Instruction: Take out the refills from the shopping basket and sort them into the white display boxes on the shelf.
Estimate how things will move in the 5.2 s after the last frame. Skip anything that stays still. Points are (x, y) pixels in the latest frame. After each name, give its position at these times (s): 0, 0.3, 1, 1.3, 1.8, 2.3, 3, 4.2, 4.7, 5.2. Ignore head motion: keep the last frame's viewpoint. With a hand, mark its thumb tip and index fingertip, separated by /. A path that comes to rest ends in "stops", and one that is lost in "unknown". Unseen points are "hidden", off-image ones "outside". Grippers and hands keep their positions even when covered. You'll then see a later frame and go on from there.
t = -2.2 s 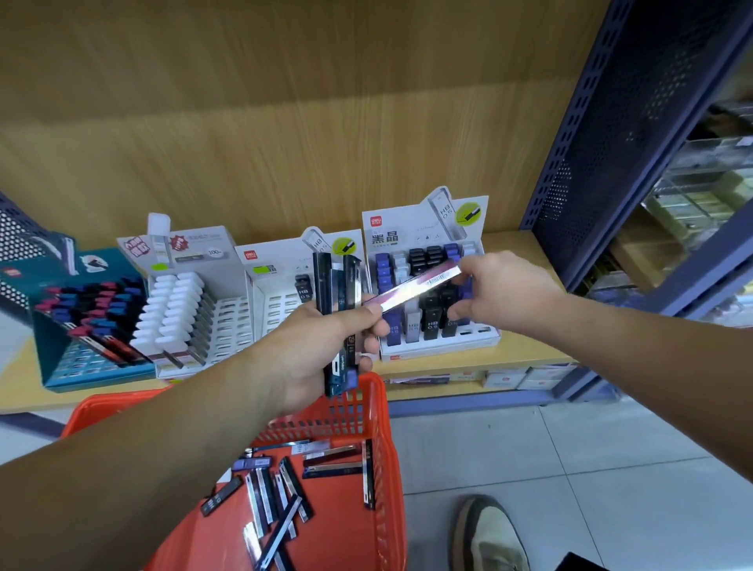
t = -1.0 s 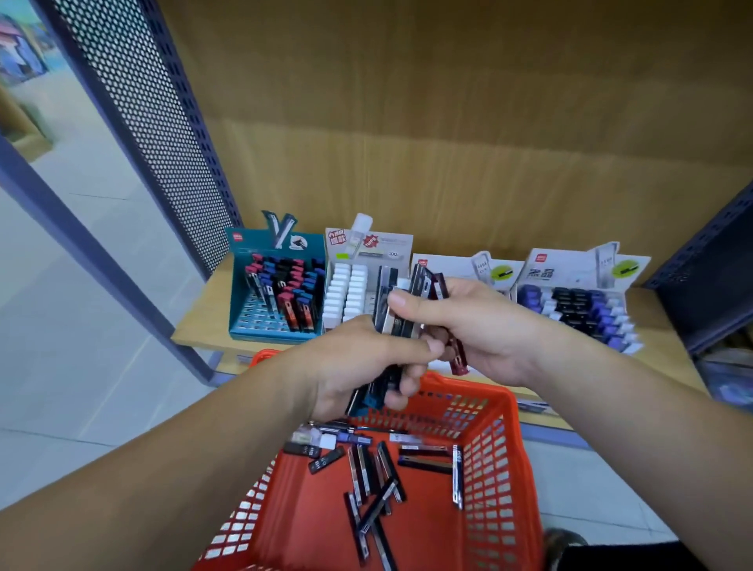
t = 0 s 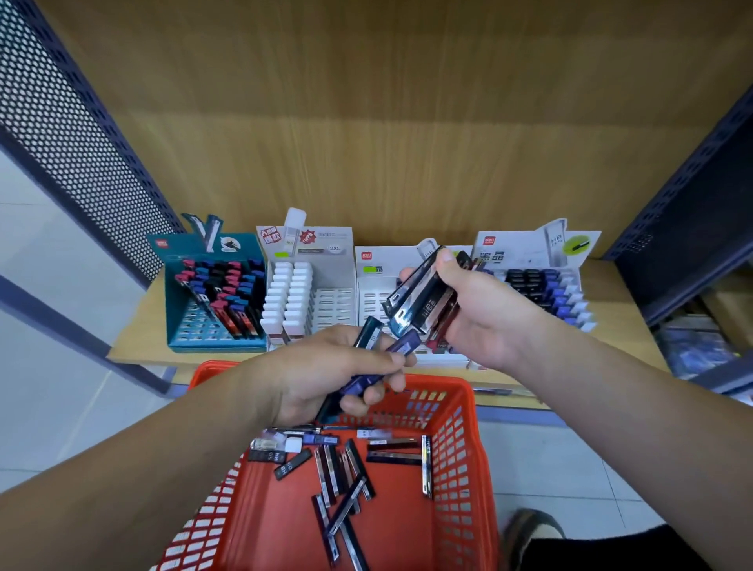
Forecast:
purple refill case: (382, 363) (366, 350) (410, 288) (424, 290) (422, 291) (412, 308) (420, 290) (566, 274) (596, 309) (564, 291)
translucent white refill case: hidden hidden hidden hidden (476, 299) (464, 319) (458, 312) (582, 318) (594, 332) (611, 320)
dark teal refill case with blue cap: (352, 365) (332, 361) (385, 324) (406, 315) (403, 326) (386, 341) (397, 320) (546, 278) (573, 295) (530, 319)
dark teal refill case with blue cap: (414, 301) (426, 300) (472, 315) (463, 317) (463, 292) (448, 314) (451, 299) (650, 371) (651, 365) (668, 364)
black refill case with gold label: (447, 294) (459, 285) (501, 291) (508, 288) (509, 283) (524, 282) (515, 296) hidden hidden hidden
left hand: (402, 360)/(408, 372) (382, 329)/(395, 349) (429, 300)/(423, 318) (453, 301)/(445, 311) (473, 326)/(456, 310) (444, 347)/(416, 335) (449, 323)/(436, 329) (570, 296)/(566, 303) (585, 323)/(585, 316) (582, 313)/(564, 317)
right hand: (440, 254)/(400, 279) (452, 253)/(425, 271) (461, 265)/(464, 268) (472, 272)/(457, 259) (478, 253)/(475, 241) (499, 259)/(490, 248) (458, 282)/(470, 292) (623, 339)/(618, 342) (649, 339)/(637, 342) (642, 324)/(637, 337)

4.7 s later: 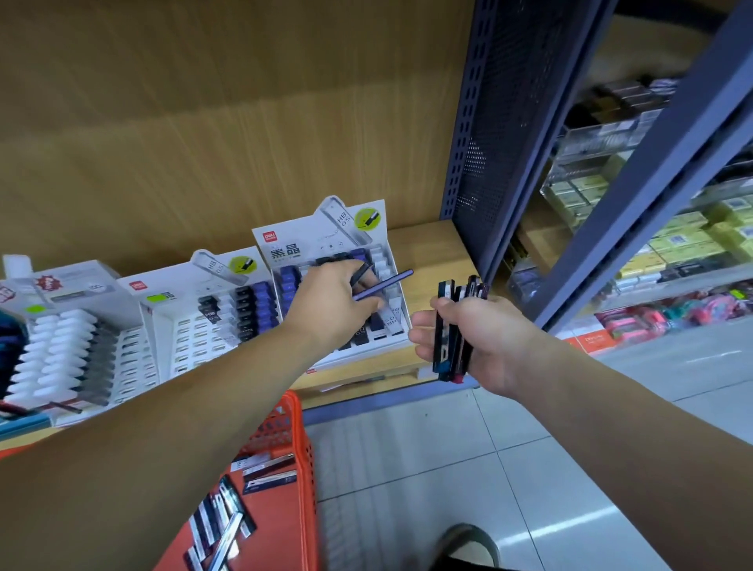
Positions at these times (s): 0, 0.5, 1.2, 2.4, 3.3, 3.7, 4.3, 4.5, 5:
purple refill case: (384, 285) (344, 275) (340, 288) (377, 320) hidden hidden hidden hidden hidden
translucent white refill case: (385, 310) (392, 294) (393, 310) (398, 319) hidden hidden hidden hidden hidden
dark teal refill case with blue cap: (358, 276) (315, 315) (310, 302) (361, 290) (200, 333) (29, 389) outside outside outside
dark teal refill case with blue cap: (442, 330) (452, 326) (405, 287) (448, 314) (271, 345) (67, 351) outside outside outside
left hand: (378, 301)/(373, 296) (362, 295)/(356, 301) (332, 302)/(336, 311) (374, 305)/(366, 306) (156, 310)/(184, 328) outside outside outside outside
right hand: (432, 304)/(430, 308) (416, 292)/(427, 304) (411, 303)/(402, 290) (417, 274)/(423, 302) (210, 354)/(235, 365) (19, 386)/outside outside outside outside

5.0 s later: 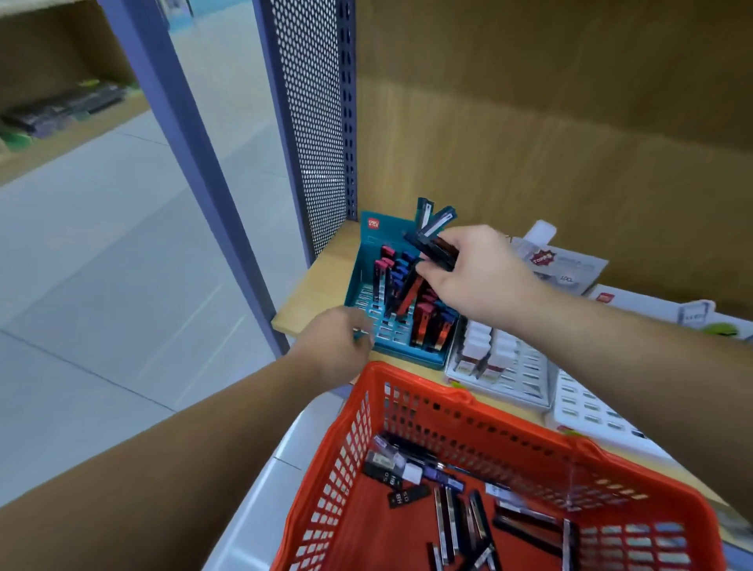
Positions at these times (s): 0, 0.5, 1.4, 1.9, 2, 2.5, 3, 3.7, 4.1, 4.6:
dark teal refill case with blue cap: (409, 297) (390, 300) (389, 307) (389, 307) (389, 307) hidden hidden hidden hidden hidden
dark teal refill case with blue cap: (431, 248) (412, 273) (400, 284) (407, 288) (405, 279) (396, 275) (406, 303) (393, 313) stops
left hand: (367, 332)/(371, 327) (373, 345)/(375, 324) (348, 286)/(363, 285) (364, 273)/(377, 287) (363, 273)/(376, 288) (364, 277)/(374, 292) (355, 300)/(362, 305) (361, 322)/(369, 311) (365, 328)/(373, 316) (375, 342)/(379, 320)
right hand: (418, 262)/(434, 274) (395, 282)/(407, 291) (387, 295)/(403, 294) (441, 306)/(455, 292) (446, 293)/(453, 280) (424, 246)/(434, 248) (407, 270)/(423, 277) (384, 292)/(408, 296) (390, 287)/(418, 293) (387, 291)/(412, 295)

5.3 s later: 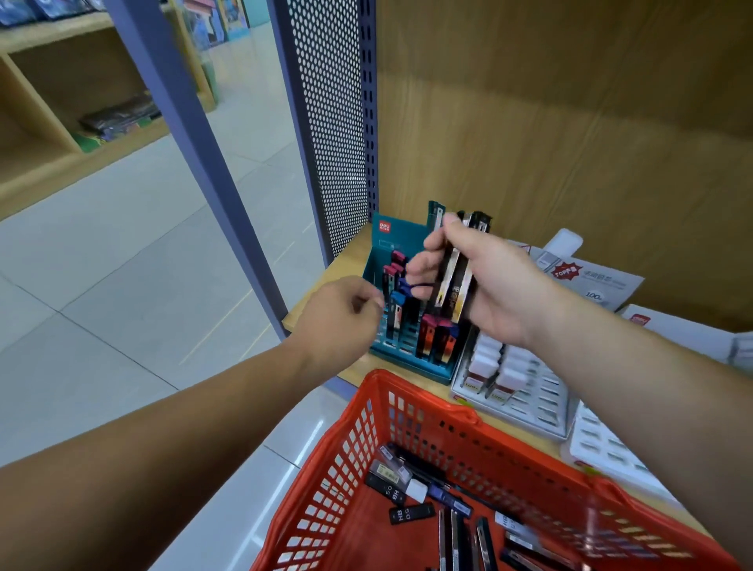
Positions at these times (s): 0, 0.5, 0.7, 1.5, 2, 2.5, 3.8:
dark red refill case with pink cap: hidden hidden (497, 268) (488, 294) (497, 279) (490, 289) (490, 285)
black refill case: (446, 277) (424, 259) (429, 267) (386, 278) (410, 299) (400, 314) (412, 315)
black refill case with gold label: (468, 271) (472, 260) (486, 252) (473, 275) (471, 280) (463, 285) hidden
left hand: (375, 297)/(383, 304) (408, 290)/(421, 295) (401, 296)/(414, 303) (376, 271)/(373, 276) (401, 285)/(411, 279) (411, 295)/(417, 293) (408, 299)/(411, 299)
right hand: (442, 218)/(425, 248) (445, 198)/(433, 260) (451, 216)/(449, 259) (445, 245)/(454, 266) (453, 244)/(449, 263) (447, 256)/(457, 283) (446, 263)/(464, 288)

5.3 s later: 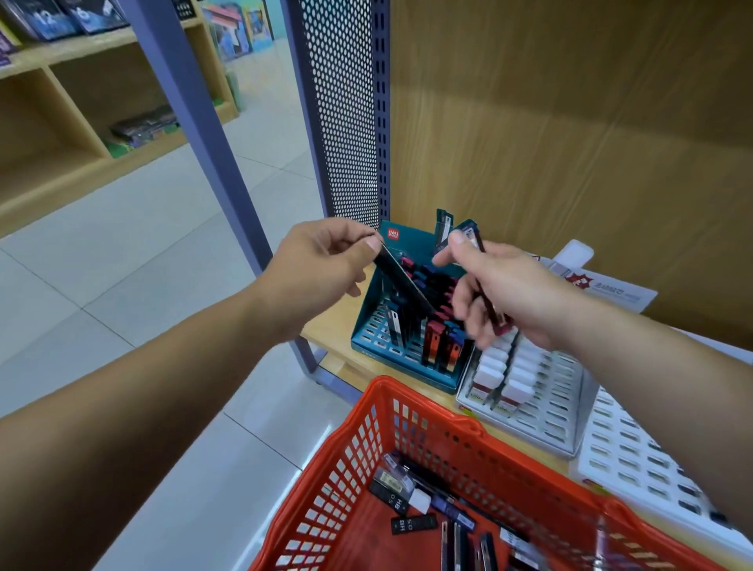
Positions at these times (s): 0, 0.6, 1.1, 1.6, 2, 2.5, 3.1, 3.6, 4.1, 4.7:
dark red refill case with pink cap: (484, 286) (467, 262) (450, 267) (435, 274) (379, 260) (392, 281) (392, 285) (390, 290) hidden hidden
black refill case: (404, 279) (413, 315) (412, 328) hidden hidden hidden hidden hidden hidden hidden
left hand: (369, 244)/(379, 250) (411, 312)/(421, 307) (407, 313)/(418, 307) (419, 306)/(407, 285) (352, 285)/(370, 294) (369, 310)/(370, 293) (375, 321)/(371, 293) (374, 322)/(370, 290) (374, 325)/(371, 293) (429, 515)/(431, 497)
right hand: (448, 239)/(434, 269) (461, 264)/(450, 268) (463, 275)/(463, 281) (434, 265)/(440, 279) (398, 238)/(397, 240) (395, 264)/(404, 273) (392, 280)/(399, 291) (392, 278)/(398, 289) (379, 278)/(403, 286) (477, 545)/outside

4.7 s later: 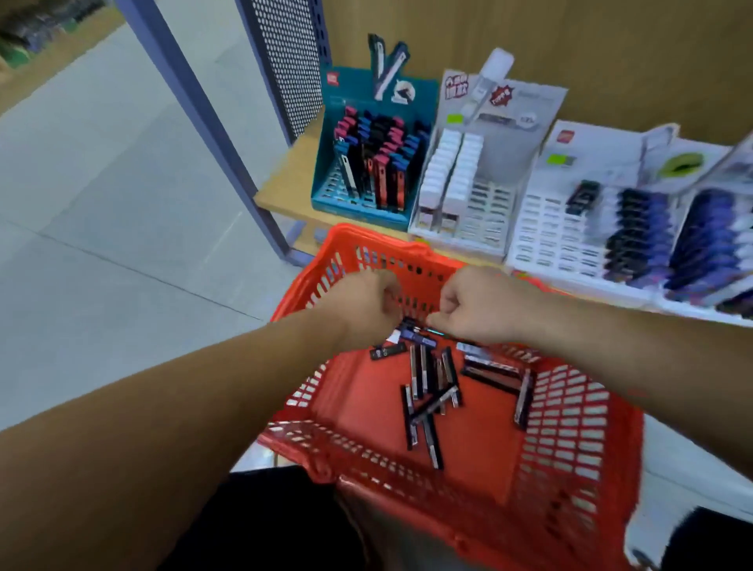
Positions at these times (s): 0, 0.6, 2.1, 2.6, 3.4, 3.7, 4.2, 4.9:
bunch of dark refill cases: (426, 414) (437, 410) (403, 365) (408, 360) (389, 373) (405, 357) (414, 357) (407, 359)
bunch of black refill cases: (524, 398) (524, 398) (493, 381) (463, 347) (453, 361) (467, 355) (488, 355) (490, 353)
short purple refill case: (418, 338) (418, 338) hidden (415, 342) (412, 343) (411, 342) (407, 342) (440, 350)
left hand: (391, 311)/(392, 302) (450, 421)/(414, 396) (403, 359)/(399, 367) (420, 365)/(416, 372) (396, 371)/(397, 373) (409, 366)/(407, 367) (427, 373)/(402, 355) (404, 369)/(397, 363)
right hand: (426, 318)/(462, 326) (497, 380)/(508, 397) (480, 402)/(491, 397) (450, 334)/(450, 341) (434, 379)/(458, 382) (456, 370)/(460, 376) (475, 378)/(488, 361) (482, 378)/(479, 364)

